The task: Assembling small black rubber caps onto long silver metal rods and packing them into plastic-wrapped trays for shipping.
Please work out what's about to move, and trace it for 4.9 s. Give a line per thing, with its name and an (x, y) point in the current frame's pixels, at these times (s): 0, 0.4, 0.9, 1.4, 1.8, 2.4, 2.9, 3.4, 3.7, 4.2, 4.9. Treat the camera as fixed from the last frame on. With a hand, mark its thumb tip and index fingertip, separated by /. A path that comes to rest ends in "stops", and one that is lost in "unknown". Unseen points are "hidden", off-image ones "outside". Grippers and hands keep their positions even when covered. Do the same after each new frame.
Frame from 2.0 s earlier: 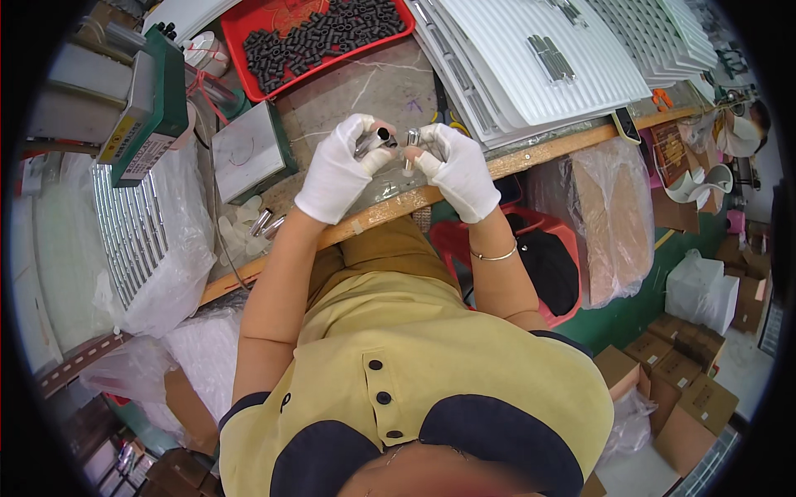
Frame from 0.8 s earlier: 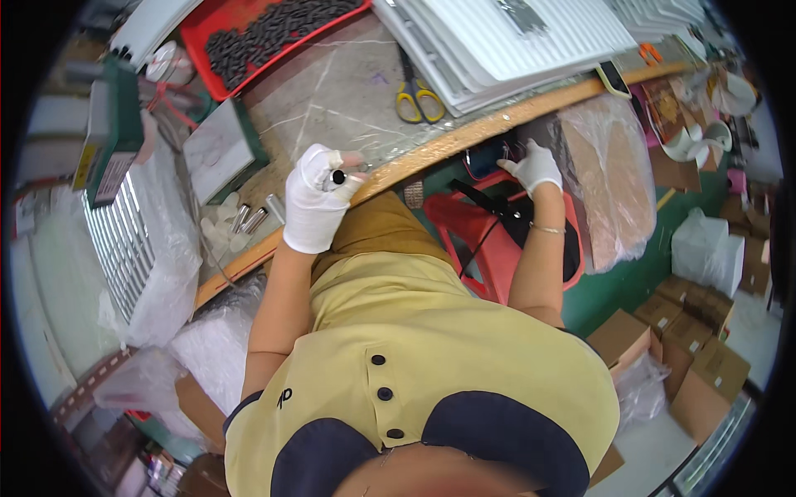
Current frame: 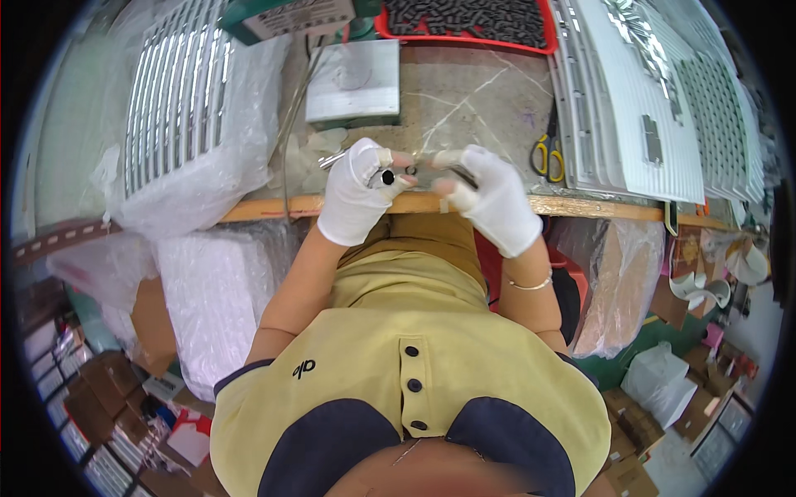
metal tweezers: (461, 175) hidden hidden hidden hidden (416, 168) (360, 68) (457, 100) (457, 156) (445, 161) (429, 147)
short silver sleeve tube: (383, 178) (415, 167) (400, 157) (391, 144) (391, 168) (384, 163) (348, 60) (345, 72) stops
short silver sleeve tube: (331, 159) (331, 159) (331, 159) (331, 159) (331, 159) (331, 159) (331, 159) (332, 161) (336, 158) (330, 147) (395, 156)
thin silver metal rod: hidden hidden hidden hidden (424, 152) (396, 150) (344, 51) stops
left hand: (415, 185)/(403, 169) (419, 176)/(411, 165) (416, 168)/(414, 150) (407, 163)/(415, 115) (405, 186)/(410, 166) (399, 169)/(402, 131) (331, 168)/(322, 141) (312, 170)/(310, 152) (330, 171)/(326, 158) (322, 163)/(319, 143) (383, 173)/(387, 149)
right hand: (434, 182)/(436, 162) (639, 136)/(638, 134) (674, 112)/(678, 117) (674, 83)/(679, 91) (423, 162)/(426, 149) (392, 175)/(395, 149) (343, 81)/(360, 61) (462, 104)/(463, 107) (465, 167)/(475, 166) (460, 164)/(470, 170) (440, 152)/(463, 157)

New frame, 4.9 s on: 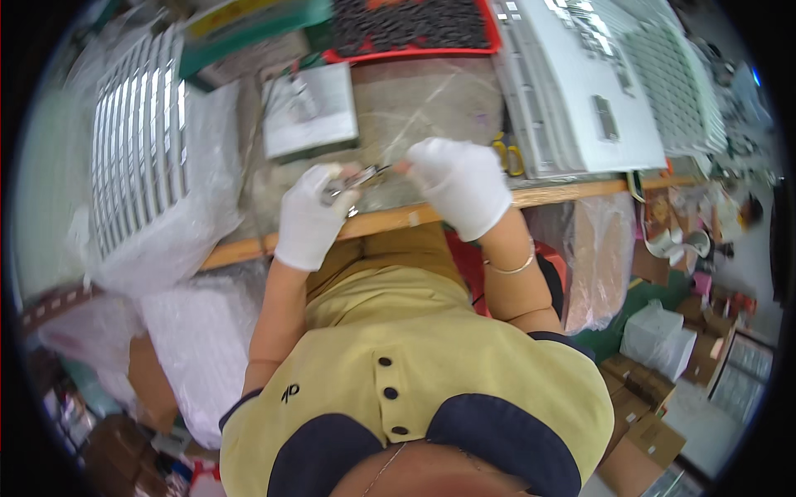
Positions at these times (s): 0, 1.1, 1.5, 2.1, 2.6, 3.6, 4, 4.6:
metal tweezers: (391, 166) (369, 158) (359, 154) (307, 100) (343, 167) (429, 51) (413, 70) (373, 126)
short silver sleeve tube: (303, 102) (303, 102) (303, 102) (253, 123) (305, 193) (279, 194) (285, 178) (316, 168)
short silver sleeve tube: (358, 179) (356, 159) (327, 168) (302, 91) (295, 101) stops
short silver sleeve tube: (318, 200) (318, 200) (318, 200) (318, 200) (313, 194) (303, 178) (308, 157) (347, 146)
thin silver metal rod: (297, 84) (297, 84) (297, 84) (243, 115) (252, 141) (276, 199) (280, 184) (312, 171)
thin silver metal rod: hidden (441, 99) (342, 135) (299, 80) (286, 86) stops
left hand: (349, 198)/(349, 173) (356, 180)/(356, 154) (344, 181)/(332, 154) (268, 134)/(258, 127) (337, 192)/(322, 181) (313, 186)/(308, 173) (316, 163)/(312, 150) (346, 159)/(344, 143)
right hand: (401, 169)/(424, 171) (459, 103)/(456, 90) (344, 168)/(352, 144) (307, 109)/(308, 88) (308, 199)/(307, 167) (428, 52)/(438, 57) (417, 43)/(431, 44) (395, 124)/(406, 118)

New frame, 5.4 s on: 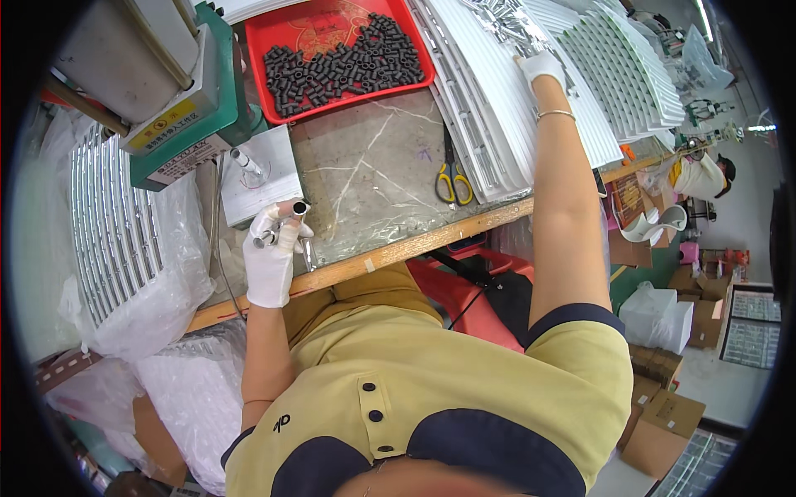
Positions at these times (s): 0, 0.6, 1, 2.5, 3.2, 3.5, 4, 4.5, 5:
metal tweezers: (331, 182) (340, 180) (312, 184) (262, 152) (300, 204) (315, 201) (342, 186) (390, 92) (403, 89)
short silver sleeve tube: (250, 166) (250, 166) (250, 166) (211, 179) hidden hidden hidden hidden hidden
short silver sleeve tube: (296, 214) (298, 215) (292, 218) (260, 145) (251, 168) stops
thin silver metal rod: hidden (327, 204) (304, 206) (256, 140) (240, 155) stops
left hand: (297, 214)/(298, 204) (300, 225)/(297, 210) (296, 226)/(293, 212) (228, 172)/(219, 163) (293, 247)/(285, 241) (300, 243)/(289, 234) (329, 255)/(321, 256) (284, 240)/(277, 217) (321, 257)/(294, 256)
right hand: (518, 57)/(539, 62) (354, 194)/(350, 172) (325, 206)/(321, 186) (257, 165)/(261, 143) (281, 241)/(275, 216) (295, 223)/(298, 217) (355, 165)/(313, 200) (389, 116)/(388, 115) (403, 93)/(409, 87)

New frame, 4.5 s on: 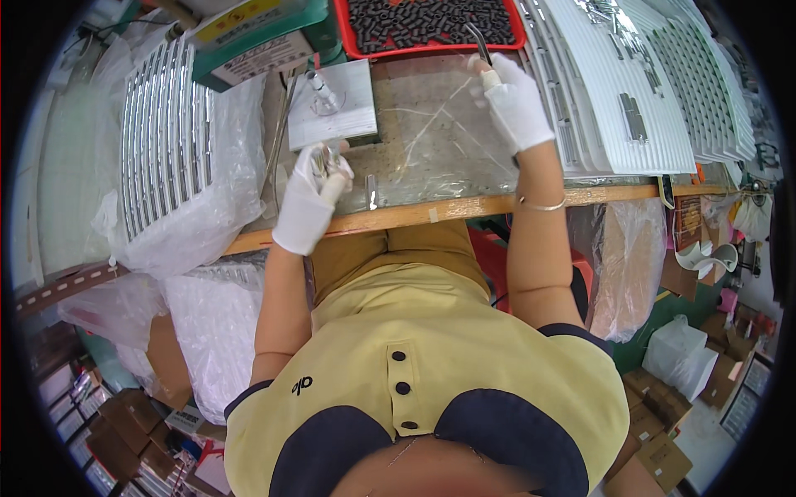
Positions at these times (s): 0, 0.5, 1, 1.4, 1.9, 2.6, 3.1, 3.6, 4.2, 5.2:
metal tweezers: (480, 45) (492, 47) (416, 107) (500, 38) (485, 59) (452, 105) (492, 159) hidden hidden (321, 89)
short silver sleeve tube: (323, 94) (323, 94) (323, 94) (323, 94) (323, 94) (323, 94) (323, 94) (323, 94) (323, 94) (278, 115)
short silver sleeve tube: (371, 191) (371, 182) (376, 148) (376, 154) (384, 147) (398, 130) (456, 158) (431, 146) (411, 137) (328, 78)
thin silver metal rod: (313, 80) (313, 80) (313, 80) (313, 80) (313, 80) (313, 80) (313, 80) (313, 80) (313, 80) (264, 107)
thin silver metal rod: hidden hidden hidden hidden hidden hidden hidden hidden (475, 100) (318, 70)
small black rubber cap: hidden hidden hidden hidden hidden (428, 108) (479, 161) hidden hidden hidden
left hand: (347, 173)/(344, 149) (382, 199)/(354, 194) (369, 147)/(375, 160) (372, 156)/(376, 155) (377, 151)/(379, 139) (392, 142)/(387, 129) (440, 164)/(440, 146) (426, 151)/(426, 138) (404, 147)/(404, 135) (300, 125)/(300, 116)
right hand: (477, 67)/(475, 68) (492, 50)/(498, 46) (425, 103)/(430, 98) (499, 38)/(503, 35) (494, 34)/(497, 31) (483, 107)/(477, 97) (528, 161)/(525, 156) (645, 85)/(658, 96) (480, 112)/(482, 97) (330, 105)/(340, 77)

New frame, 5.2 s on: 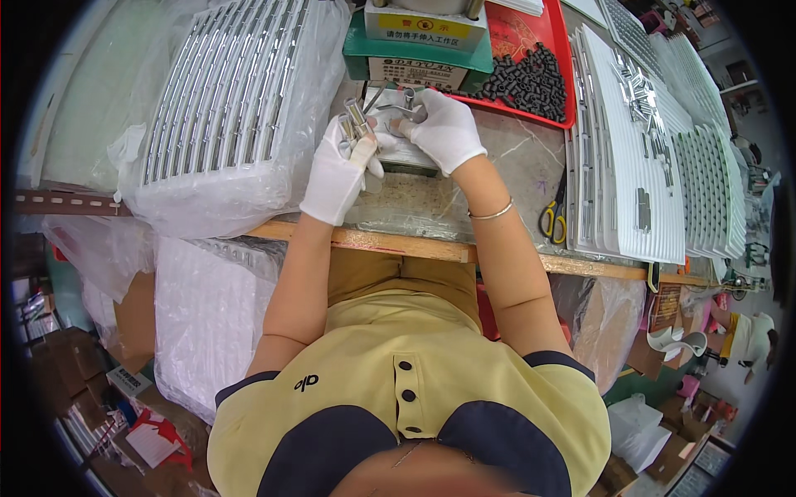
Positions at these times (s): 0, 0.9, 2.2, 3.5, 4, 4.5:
metal tweezers: (396, 109) (521, 151) hidden (257, 241) (271, 232) (275, 235)
short silver sleeve tube: (358, 119) (425, 201) hidden hidden hidden hidden
thin silver metal rod: (352, 107) (439, 169) hidden hidden hidden hidden
plastic-wrapped stack of white trays: (209, 321) (209, 321) (209, 321) (214, 362) (221, 346) (221, 343)
left hand: (376, 137)/(374, 128) (425, 192)/(430, 193) (406, 333)/(412, 318) (210, 436)/(209, 427) (233, 437)/(239, 444) (184, 262)/(172, 263)
right hand: (400, 127)/(414, 105) (528, 151)/(497, 139) (370, 320)/(385, 330) (255, 251)/(264, 244) (269, 238)/(274, 234) (267, 250)/(277, 242)

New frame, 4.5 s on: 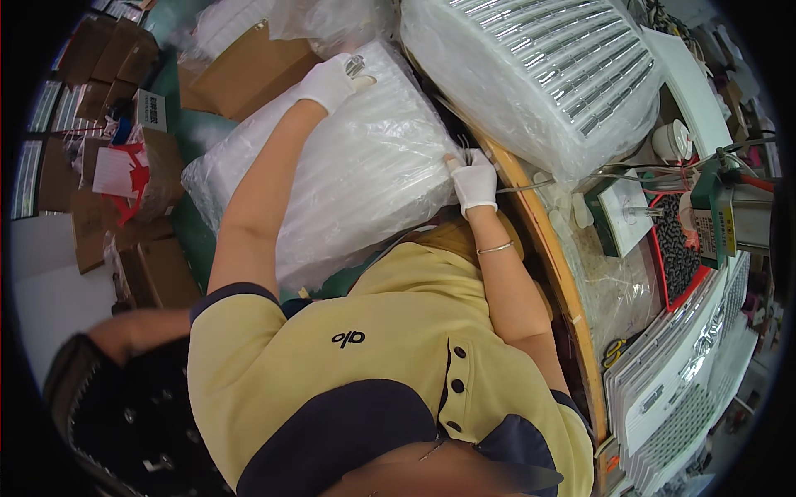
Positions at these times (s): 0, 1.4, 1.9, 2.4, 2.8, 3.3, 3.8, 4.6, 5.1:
metal tweezers: (465, 157) hidden (539, 279) (607, 353) (607, 340) (622, 321) (628, 285) (639, 292) (645, 296)
short silver sleeve tube: hidden hidden hidden (559, 82) (569, 72) (599, 272) (602, 258) (606, 248) (611, 256)
plastic-wrapped stack of white trays: (330, 174) (366, 175) (462, 204) stops
left hand: (370, 83)/(351, 69) (374, 65)/(367, 53) (395, 38)/(384, 18) (561, 102)/(549, 88) (566, 80)/(564, 66) (588, 273)/(599, 264) (594, 266)/(604, 255) (598, 259)/(608, 246) (609, 264)/(614, 253)
right hand: (448, 158)/(457, 161) (449, 159)/(458, 161) (550, 295)/(536, 278) (605, 354)/(612, 352) (605, 346)/(611, 344) (620, 328)/(626, 327) (634, 301)/(634, 299) (681, 363)/(681, 372) (636, 284)/(644, 277)

